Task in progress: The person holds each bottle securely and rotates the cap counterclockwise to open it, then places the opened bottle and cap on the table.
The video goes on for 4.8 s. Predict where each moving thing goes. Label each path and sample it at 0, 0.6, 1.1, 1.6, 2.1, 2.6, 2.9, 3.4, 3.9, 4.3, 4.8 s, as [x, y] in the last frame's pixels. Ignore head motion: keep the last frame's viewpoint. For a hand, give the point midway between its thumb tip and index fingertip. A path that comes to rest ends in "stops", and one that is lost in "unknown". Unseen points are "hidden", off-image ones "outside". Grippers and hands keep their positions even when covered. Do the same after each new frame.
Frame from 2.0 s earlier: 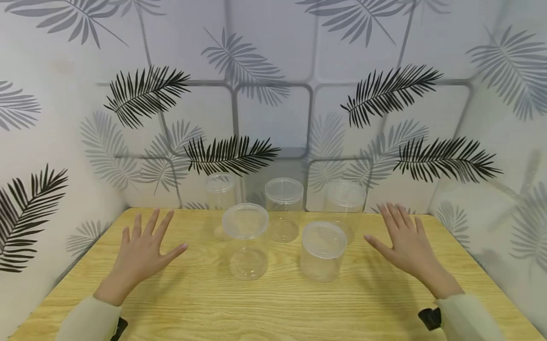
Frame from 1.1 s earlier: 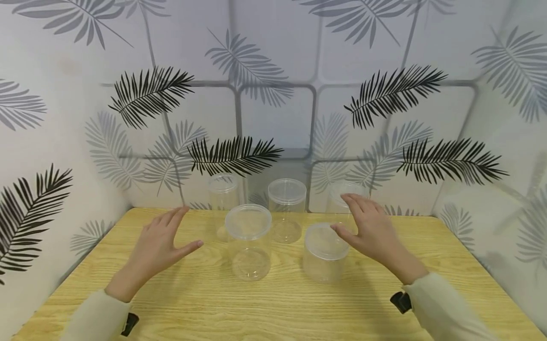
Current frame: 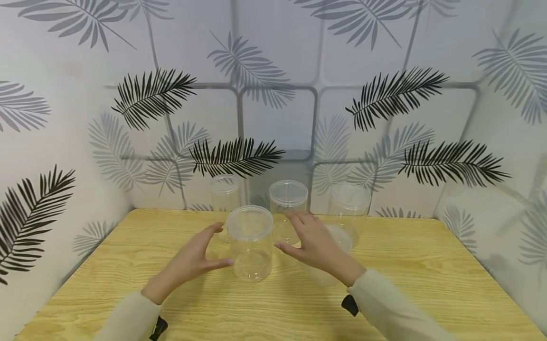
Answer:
clear wide plastic jar: [251, 250] [251, 250] [252, 250] [251, 250] [252, 248] [253, 249] [254, 250] [255, 256] [257, 259] [258, 261] [256, 257]
left hand: [233, 235] [242, 235] [246, 236] [248, 235] [248, 232] [249, 231] [250, 232] [252, 238] [254, 239] [254, 240] [252, 236]
right hand: [281, 223] [268, 218] [262, 219] [261, 219] [262, 216] [263, 215] [263, 216] [263, 220] [264, 222] [265, 221] [269, 218]

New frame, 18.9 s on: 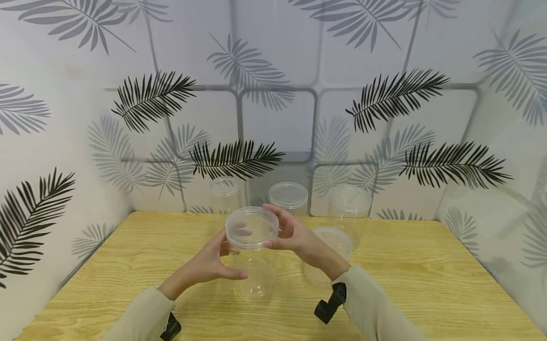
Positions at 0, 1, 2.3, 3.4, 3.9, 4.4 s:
clear wide plastic jar: [254, 261] [254, 261] [242, 258] [196, 242] [177, 234] [167, 231]
clear round plastic lid: [252, 227] [252, 226] [274, 214] [350, 209] [383, 217] [399, 227]
left hand: [250, 240] [250, 240] [240, 239] [198, 226] [181, 220] [172, 220]
right hand: [265, 219] [264, 219] [281, 209] [350, 203] [380, 208] [390, 215]

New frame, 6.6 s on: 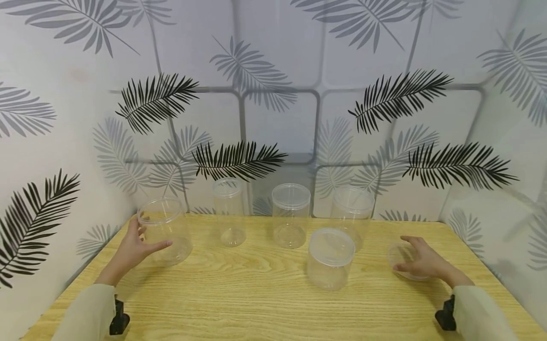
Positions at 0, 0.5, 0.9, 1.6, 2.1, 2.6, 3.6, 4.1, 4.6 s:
left hand: [169, 223] [162, 209] [168, 202] [202, 208] [232, 228] [260, 241] [303, 250] [312, 248] [318, 249]
right hand: [388, 245] [390, 227] [387, 215] [366, 214] [353, 226] [343, 236] [335, 240] stops

